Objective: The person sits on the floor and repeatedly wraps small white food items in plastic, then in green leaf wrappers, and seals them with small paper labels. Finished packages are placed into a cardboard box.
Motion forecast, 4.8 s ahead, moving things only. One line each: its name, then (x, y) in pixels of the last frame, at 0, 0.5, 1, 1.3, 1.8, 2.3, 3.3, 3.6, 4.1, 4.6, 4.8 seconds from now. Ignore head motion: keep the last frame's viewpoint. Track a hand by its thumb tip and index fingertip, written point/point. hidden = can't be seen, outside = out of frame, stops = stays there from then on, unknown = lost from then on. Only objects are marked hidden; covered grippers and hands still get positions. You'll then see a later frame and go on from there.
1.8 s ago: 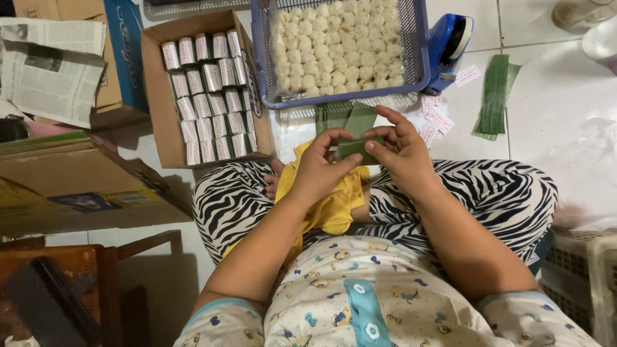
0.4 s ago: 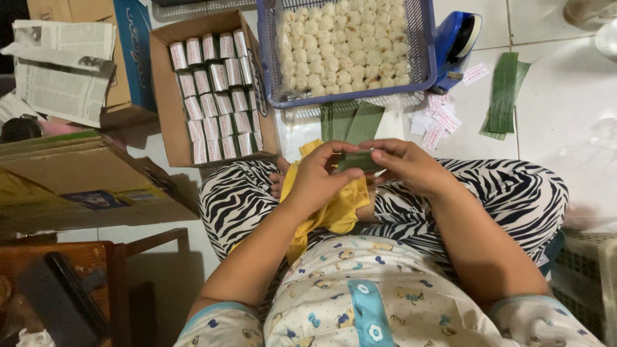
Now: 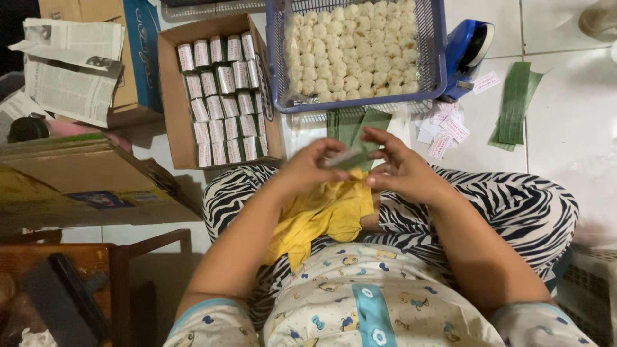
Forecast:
labelled green leaf packet: (348, 158) (204, 90) (206, 80) stops
translucent plastic sheet: hidden hidden hidden (398, 139) (378, 132) (374, 142) (343, 96) (339, 96) (327, 91) (338, 116) (347, 122)
small white rice ball: hidden hidden hidden hidden hidden hidden hidden hidden (312, 95) (324, 100) (341, 108)
left hand: (343, 179)/(342, 151) (215, 92)/(194, 92) (214, 67)/(194, 69) (289, 107)/(281, 98) (352, 149)/(340, 133) (343, 146)/(340, 137) (286, 117)/(283, 119) (292, 119)/(283, 110) (290, 112)/(280, 105) (296, 109)/(306, 103) (307, 113)/(305, 104)
right hand: (370, 181)/(367, 134) (377, 158)/(379, 139) (385, 146)/(412, 144) (392, 136)/(400, 139) (389, 127)/(391, 126) (390, 116)/(380, 114) (304, 97)/(302, 94) (298, 96)/(299, 93) (301, 87)/(309, 85) (333, 99)/(315, 87) (353, 109)/(337, 93)

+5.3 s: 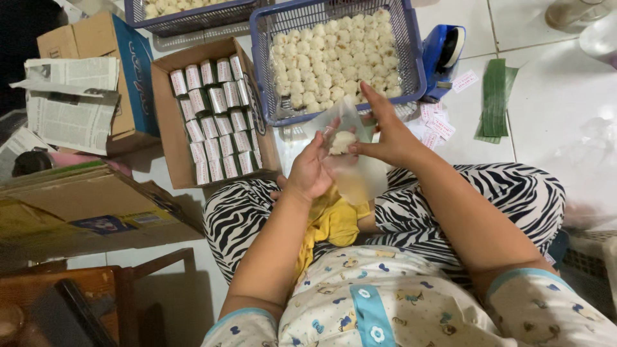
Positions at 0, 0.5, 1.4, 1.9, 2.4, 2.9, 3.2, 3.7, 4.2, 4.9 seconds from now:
translucent plastic sheet: (349, 154) (346, 156) (355, 165) (363, 162) (362, 146) (364, 157) (363, 163) (346, 166) (381, 144) (378, 132)
small white rice ball: (341, 144) (346, 156) hidden hidden (360, 161) hidden hidden hidden (380, 138) (379, 129)
green leaf wrapper: hidden hidden hidden hidden hidden hidden hidden (360, 134) (354, 148) (357, 132)
left hand: (317, 134)/(339, 123) (326, 136)/(351, 129) (339, 145)/(371, 143) (364, 164)/(371, 155) (352, 151)/(358, 137) (366, 165)/(366, 153) (355, 164)/(355, 155) (338, 162)/(343, 151) (343, 139)/(341, 136) (358, 139)/(355, 131)
right hand: (353, 148)/(358, 90) (364, 166)/(345, 134) (367, 168)/(363, 159) (366, 152)/(368, 136) (383, 167)/(386, 161) (365, 151)/(366, 145) (363, 149)/(366, 142) (376, 180)/(363, 161) (385, 146)/(384, 135) (388, 138)/(383, 124)

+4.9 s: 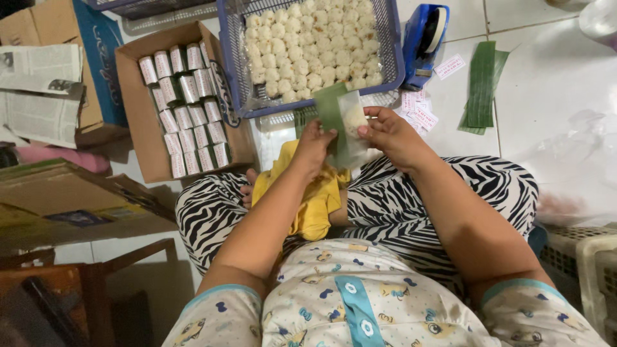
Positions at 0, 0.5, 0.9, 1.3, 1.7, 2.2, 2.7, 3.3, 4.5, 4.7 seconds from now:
translucent plastic sheet: (354, 121) (354, 120) (334, 133) (334, 132) (332, 135) (329, 142) (333, 140) hidden hidden hidden
small white rice ball: (355, 119) (354, 118) (335, 131) (334, 130) (331, 131) (328, 144) hidden hidden hidden hidden
green leaf wrapper: (335, 120) (315, 144) (323, 142) (332, 135) (333, 140) (330, 151) (336, 145) (352, 149) (339, 158) (337, 150)
pale green leaf strip: hidden (316, 174) (305, 142) stops
left hand: (337, 128)/(334, 119) (309, 133)/(301, 128) (312, 121)/(318, 115) (325, 129)/(337, 125) (337, 136)/(338, 132) (328, 134)/(336, 131) (339, 150)/(345, 139) (348, 159)/(352, 151) (327, 155)/(337, 143) (324, 146)/(332, 135)
right hand: (363, 129)/(360, 113) (360, 128)/(359, 114) (344, 141)/(340, 126) (341, 143)/(341, 125) (343, 144)/(344, 131) (355, 155)/(327, 148) (337, 180)/(328, 166) (356, 150)/(354, 137) (358, 161)/(346, 149) (348, 169)/(333, 155)

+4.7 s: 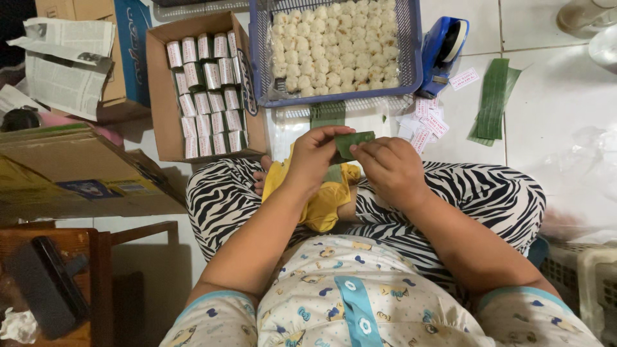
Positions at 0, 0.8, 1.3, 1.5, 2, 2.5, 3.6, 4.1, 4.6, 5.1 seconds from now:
green leaf wrapper: (354, 145) (356, 143) (363, 139) (359, 137) (357, 139) (350, 138) (346, 143) (339, 153) (336, 149) (339, 144)
clear plastic wrapping film: hidden hidden (297, 133) (297, 133) (294, 134) (343, 145) (346, 145) (339, 155) (337, 150) (340, 147)
left hand: (340, 142)/(348, 132) (326, 153)/(332, 134) (301, 126)/(281, 124) (295, 126)/(283, 126) (282, 121)/(284, 120) (354, 159)/(343, 149) (345, 145)/(343, 133) (337, 152)/(330, 134) (331, 146)/(325, 129) (336, 146)/(328, 129)
right hand: (364, 163)/(352, 147) (365, 143)/(357, 136) (369, 141)/(366, 131) (366, 139)/(364, 130) (364, 140)/(363, 131) (358, 141)/(352, 136) (356, 144)/(348, 138) (355, 151)/(356, 140) (426, 107)/(423, 107) (389, 127)/(390, 120)

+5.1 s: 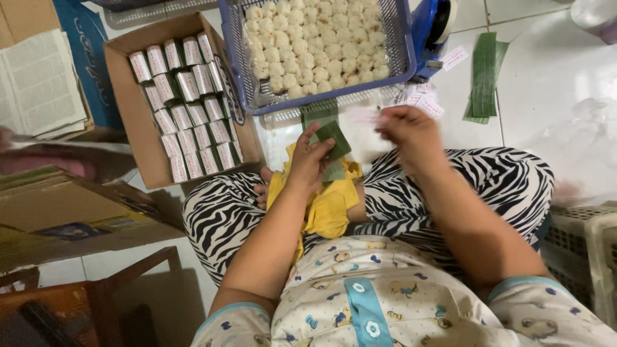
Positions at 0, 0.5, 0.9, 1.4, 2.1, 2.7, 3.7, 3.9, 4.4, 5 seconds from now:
green leaf wrapper: (333, 141) (332, 142) (337, 145) (337, 146) (340, 148) (340, 149) (340, 154) (345, 153) (342, 149) (332, 153)
white paper label with red print: (362, 117) (359, 149) (357, 136) (349, 142) (343, 149) (341, 150) (340, 157) (346, 157) (344, 154) (330, 149)
clear plastic wrapping film: (334, 143) (333, 143) (338, 145) (339, 147) (341, 149) (341, 149) (340, 153) (345, 153) (341, 149) (331, 152)
left hand: (330, 143)/(319, 125) (332, 145)/(316, 125) (336, 147)/(321, 124) (340, 148)/(321, 123) (341, 152)/(322, 124) (339, 150)/(323, 126) (341, 153)/(338, 139) (346, 152)/(342, 141) (340, 146)/(337, 138) (326, 137)/(325, 133)
right hand: (386, 119)/(386, 111) (363, 145)/(360, 138) (365, 132)/(363, 132) (356, 141)/(358, 140) (353, 147)/(354, 145) (349, 150)/(354, 148) (354, 144)/(347, 128) (370, 129)/(368, 104) (351, 146)/(346, 137) (350, 167)/(342, 149)

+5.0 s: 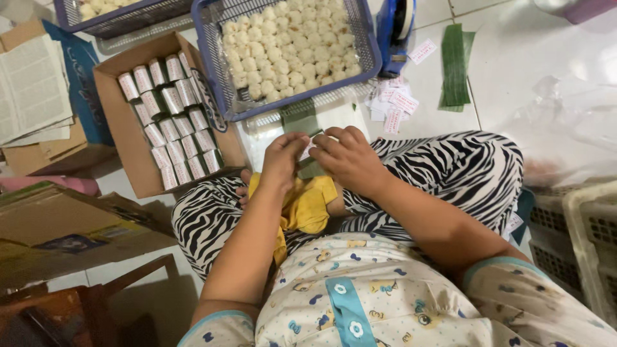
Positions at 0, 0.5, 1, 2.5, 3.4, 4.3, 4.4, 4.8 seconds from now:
green leaf wrapper: (310, 152) (313, 156) (305, 151) (313, 146) (312, 144) (307, 138) (307, 141) (305, 158)
white paper label with red print: (308, 149) hidden hidden hidden hidden (302, 137) (304, 136) hidden
clear plastic wrapping film: (310, 152) (313, 156) (305, 151) (313, 145) (312, 144) (307, 138) (307, 141) (305, 158)
left hand: (305, 139)/(305, 135) (300, 146)/(309, 146) (316, 154)/(311, 146) (314, 152)/(306, 136) (314, 150)/(307, 138) (300, 156)/(300, 147) (301, 157)/(297, 145) (309, 169)/(299, 151)
right hand: (326, 164)/(315, 147) (321, 165)/(318, 147) (319, 167)/(311, 136) (403, 56)/(399, 54) (321, 141)/(324, 108) (316, 142)/(321, 127) (315, 145)/(324, 126) (318, 158)/(309, 132)

